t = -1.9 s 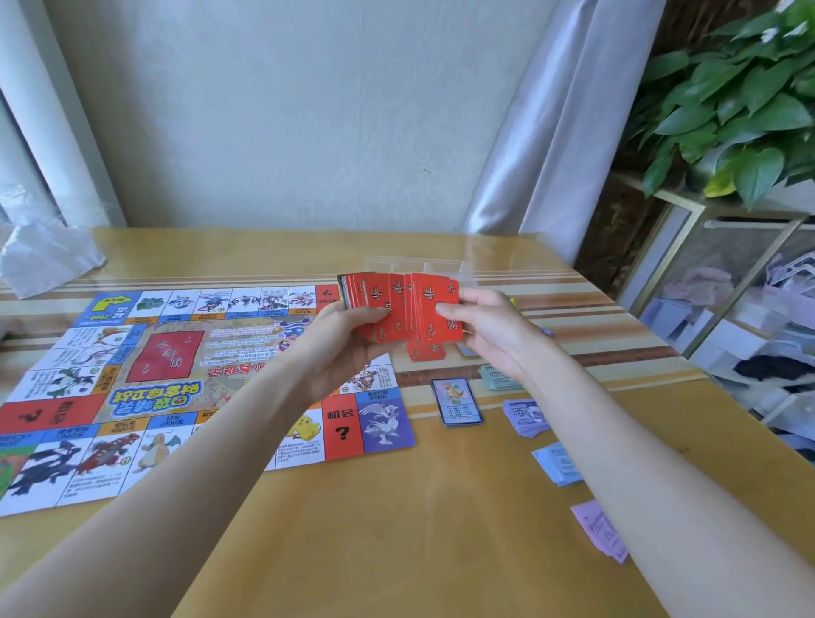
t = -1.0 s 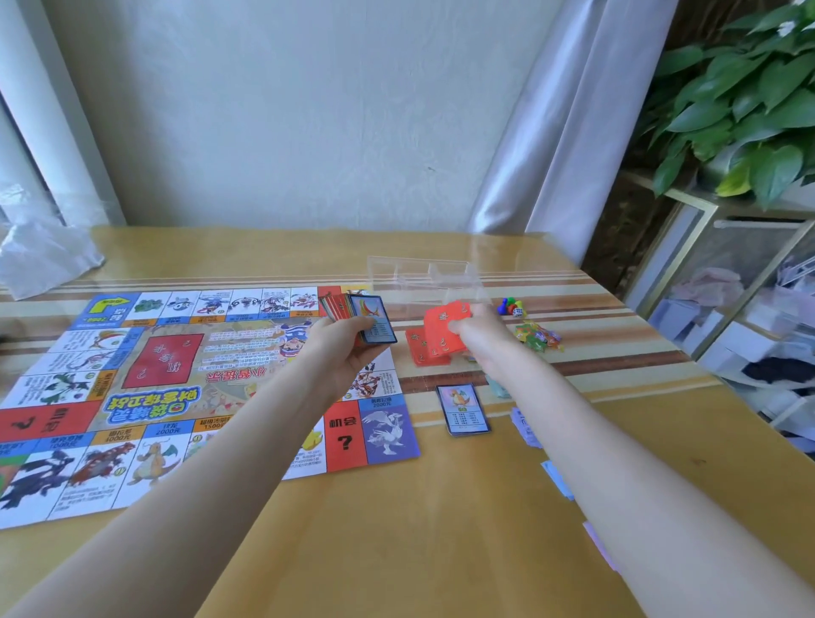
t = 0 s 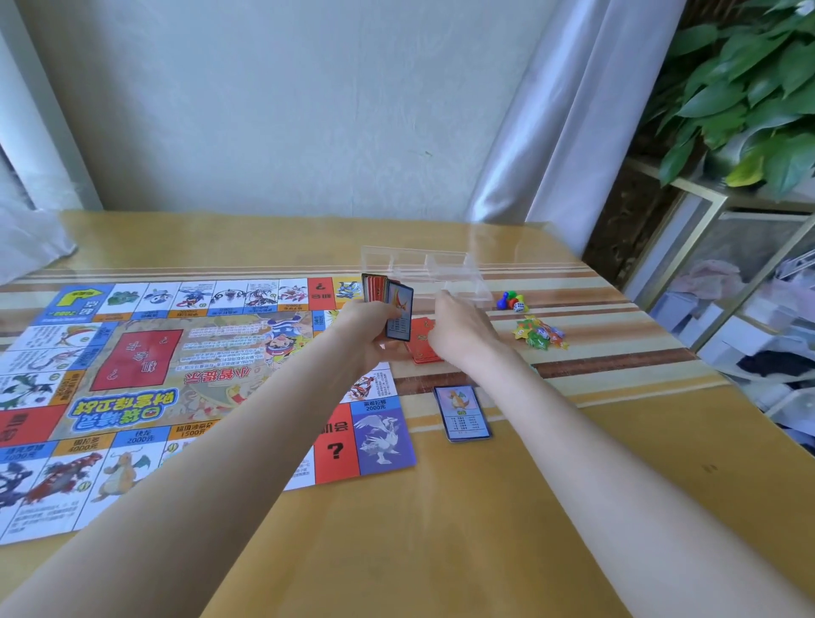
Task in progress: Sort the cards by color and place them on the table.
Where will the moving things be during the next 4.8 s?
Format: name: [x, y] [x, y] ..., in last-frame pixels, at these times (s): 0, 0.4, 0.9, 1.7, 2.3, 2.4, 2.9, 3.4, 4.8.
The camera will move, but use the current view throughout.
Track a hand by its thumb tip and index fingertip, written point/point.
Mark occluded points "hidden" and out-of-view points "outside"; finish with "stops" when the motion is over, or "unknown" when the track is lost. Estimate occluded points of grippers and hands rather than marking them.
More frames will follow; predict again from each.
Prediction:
deck of mixed-color cards: [388, 306] [372, 296] [362, 306] [380, 322] [364, 333] [365, 335] [378, 335] [387, 336] [387, 304]
pair of blue bird cards: hidden hidden [376, 308] [437, 331] [467, 364] [471, 393] [465, 415] [473, 400] [469, 413]
small bunch of yellow cards: hidden hidden hidden hidden [386, 341] [388, 343] [402, 343] [410, 345] [487, 308]
left hand: [398, 318]/[396, 311] [383, 308]/[379, 303] [378, 317]/[376, 311] [416, 334]/[417, 327] [383, 344]/[381, 334] [385, 346]/[381, 338] [399, 346]/[393, 341] [405, 349]/[402, 342] [402, 295]/[408, 300]
right hand: [447, 327]/[435, 305] [426, 377]/[386, 308] [405, 333]/[399, 280] [438, 328]/[431, 321] [467, 362]/[459, 340] [468, 388]/[459, 369] [456, 410]/[457, 386] [469, 395]/[455, 374] [486, 310]/[488, 297]

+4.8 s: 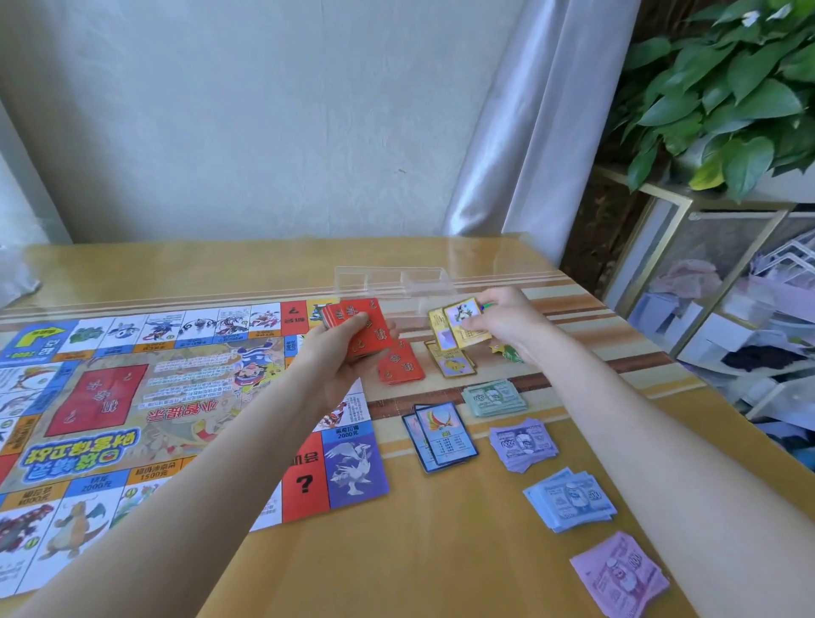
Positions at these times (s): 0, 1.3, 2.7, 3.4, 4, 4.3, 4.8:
deck of mixed-color cards: [358, 326] [365, 321] [360, 328] [344, 326] [370, 352] [378, 396] [392, 393]
small bunch of yellow cards: [460, 324] [461, 357] hidden hidden hidden hidden hidden
small bunch of red cards: hidden [408, 319] [403, 369] [396, 361] hidden hidden hidden
blue character card: hidden hidden [372, 328] [356, 326] [418, 360] [444, 441] [442, 439]
left hand: [372, 317]/[379, 321] [375, 320]/[389, 320] [365, 338]/[374, 336] [352, 336]/[361, 332] [391, 361]/[398, 361] [391, 408]/[394, 409] [403, 406]/[402, 407]
right hand: [460, 326]/[461, 312] [402, 307]/[407, 312] [405, 340]/[412, 346] [405, 387]/[372, 334] [433, 357]/[423, 334] [446, 435]/[437, 407] [441, 423]/[427, 393]

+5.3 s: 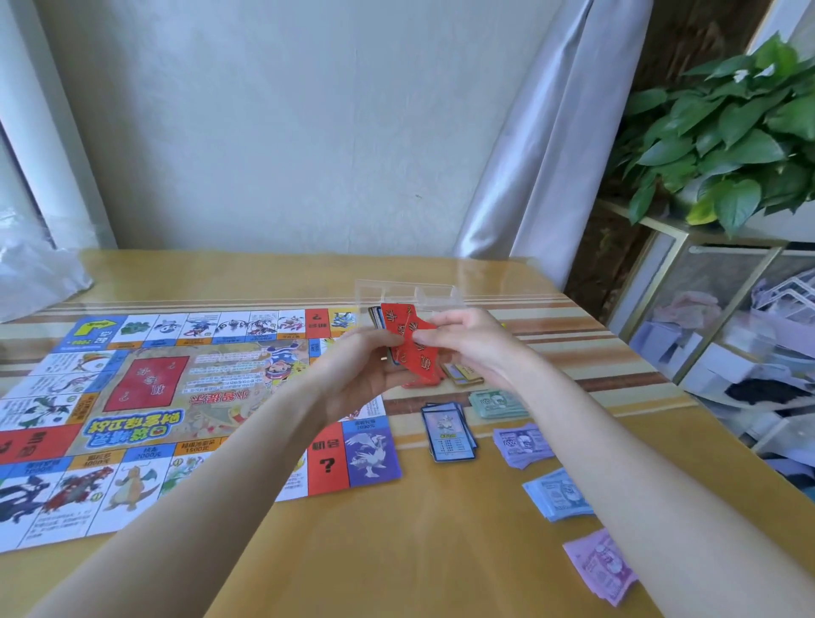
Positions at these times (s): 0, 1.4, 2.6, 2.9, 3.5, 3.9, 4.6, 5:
deck of mixed-color cards: [396, 331] [370, 338] [385, 333] [392, 344] [380, 329] [378, 324] [384, 329] [383, 345]
stack of yellow cards: [462, 372] [462, 372] [450, 358] [456, 359] [469, 368] stops
small bunch of red cards: [419, 349] [422, 358] [417, 369] hidden hidden hidden hidden hidden
blue character card: hidden [377, 340] [391, 334] [399, 345] [417, 326] [429, 324] [482, 346] [474, 345]
yellow character card: hidden hidden hidden hidden hidden [399, 325] [462, 354] [470, 371]
left hand: [407, 346]/[430, 338] [383, 336]/[381, 341] [398, 330]/[395, 334] [406, 342]/[404, 345] [400, 334]/[408, 332] [400, 329]/[402, 327] [401, 329]/[402, 329] [400, 345]/[399, 348]
right hand: [409, 339]/[413, 328] [410, 352]/[420, 340] [431, 366]/[459, 347] [452, 353]/[461, 337] [415, 321]/[423, 323] [430, 317]/[428, 314] [481, 346]/[479, 341] [468, 344]/[474, 330]

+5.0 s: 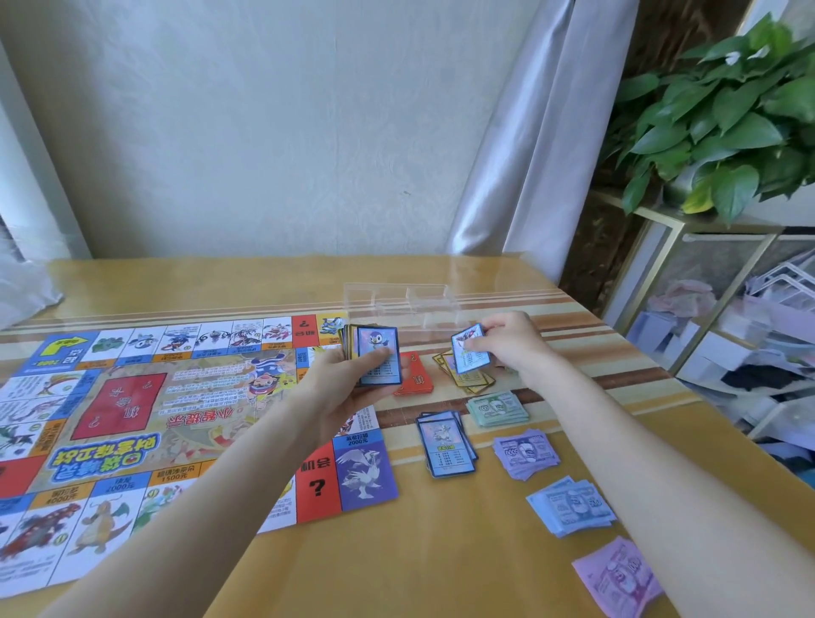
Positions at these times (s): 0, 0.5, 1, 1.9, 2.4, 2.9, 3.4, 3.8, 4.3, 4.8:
deck of mixed-color cards: [373, 353] [372, 375] [367, 364] [369, 355] [380, 334] [380, 350] [369, 345] [372, 363] [380, 307] [393, 315]
blue character card: [470, 348] [446, 446] [446, 446] hidden hidden hidden hidden hidden hidden hidden
blue character card: [378, 356] [378, 376] [434, 379] [453, 447] [453, 447] [453, 447] [453, 447] hidden hidden hidden
small bunch of yellow cards: hidden hidden [373, 365] [407, 364] [479, 338] [464, 366] [469, 375] hidden hidden hidden
blue character card: hidden hidden hidden hidden [388, 336] [387, 352] [422, 346] [449, 450] stops
small bunch of yellow cards: hidden hidden hidden hidden hidden hidden [374, 346] [378, 367] [412, 307] [468, 312]
left hand: [392, 353]/[390, 355] [394, 375]/[388, 380] [382, 360]/[392, 363] [389, 359]/[394, 364] [390, 332]/[391, 335] [388, 349]/[392, 352] [378, 335]/[387, 342] [383, 359]/[385, 367] [391, 305]/[412, 306] [397, 316]/[406, 313]
right hand: [464, 347]/[469, 332] [417, 417]/[422, 395] [440, 372]/[440, 359] [406, 349]/[410, 365] [472, 335]/[462, 327] [464, 360]/[471, 347] [422, 346]/[423, 332] [434, 441]/[434, 412] [417, 315]/[429, 308] [466, 314]/[461, 311]

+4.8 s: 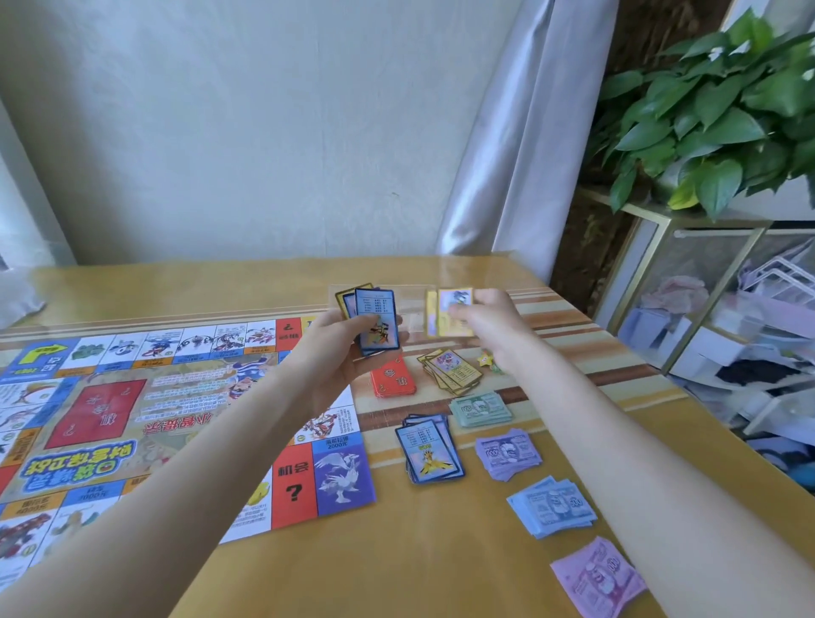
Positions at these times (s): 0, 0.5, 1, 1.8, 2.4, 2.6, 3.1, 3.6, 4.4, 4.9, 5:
deck of mixed-color cards: [372, 317] [377, 347] [357, 351] hidden hidden hidden hidden hidden hidden hidden hidden
small bunch of yellow cards: [450, 312] [451, 366] hidden hidden hidden hidden hidden hidden hidden hidden hidden
pair of blue character cards: hidden [383, 347] [397, 364] [430, 446] [430, 446] [430, 446] hidden hidden hidden hidden hidden
yellow character card: hidden hidden [357, 349] [389, 361] [396, 342] [435, 320] [445, 355] hidden hidden hidden hidden
left hand: [376, 318]/[385, 314] [387, 348]/[388, 347] [387, 359]/[399, 355] [401, 349]/[411, 360] [393, 332]/[406, 334] [405, 316]/[404, 313] [443, 322]/[434, 338] [434, 320]/[427, 334] [433, 421]/[440, 390] [409, 437]/[436, 406] [402, 433]/[428, 408]
right hand: [448, 314]/[444, 312] [433, 324]/[440, 323] [399, 352]/[400, 340] [383, 393]/[388, 337] [413, 342]/[406, 335] [452, 327]/[446, 317] [435, 359]/[449, 340] [431, 380]/[440, 338] [439, 362]/[441, 333] [441, 430]/[419, 410] [437, 430]/[411, 402]

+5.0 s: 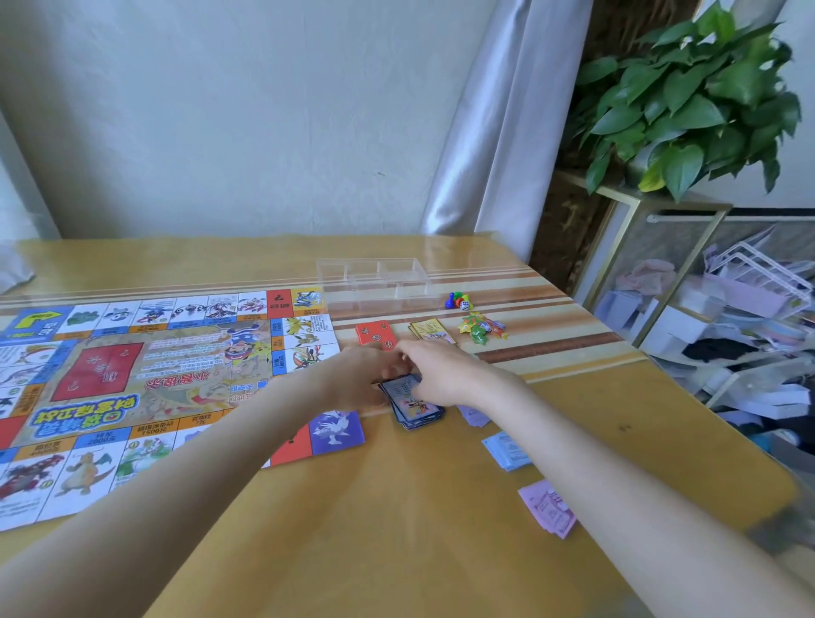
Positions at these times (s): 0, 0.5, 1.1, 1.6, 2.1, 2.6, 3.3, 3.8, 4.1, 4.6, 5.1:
stack of red cards: [376, 335] [376, 335] [376, 335] [376, 335] [368, 334] [284, 275] [193, 307] [171, 314] [166, 322] [130, 296] [104, 248]
stack of blue cards: [411, 400] [395, 393] [386, 393] [403, 408] stops
left hand: [388, 388]/[412, 367] [381, 386]/[392, 381] [373, 392]/[373, 394] [346, 299]/[351, 309] [354, 280]/[358, 318] [292, 268]/[311, 275] [218, 308]/[247, 298] [205, 316]/[208, 308] [211, 296]/[234, 311] [148, 273]/[221, 280] [123, 225]/[180, 232]
right hand: [420, 384]/[396, 360] [399, 414]/[392, 354] [379, 414]/[391, 364] [388, 319]/[388, 320] [386, 314]/[387, 310] [289, 280]/[303, 260] [237, 342]/[235, 297] [229, 348]/[224, 312] [196, 369]/[193, 310] [160, 346]/[157, 260] [129, 289]/[140, 231]

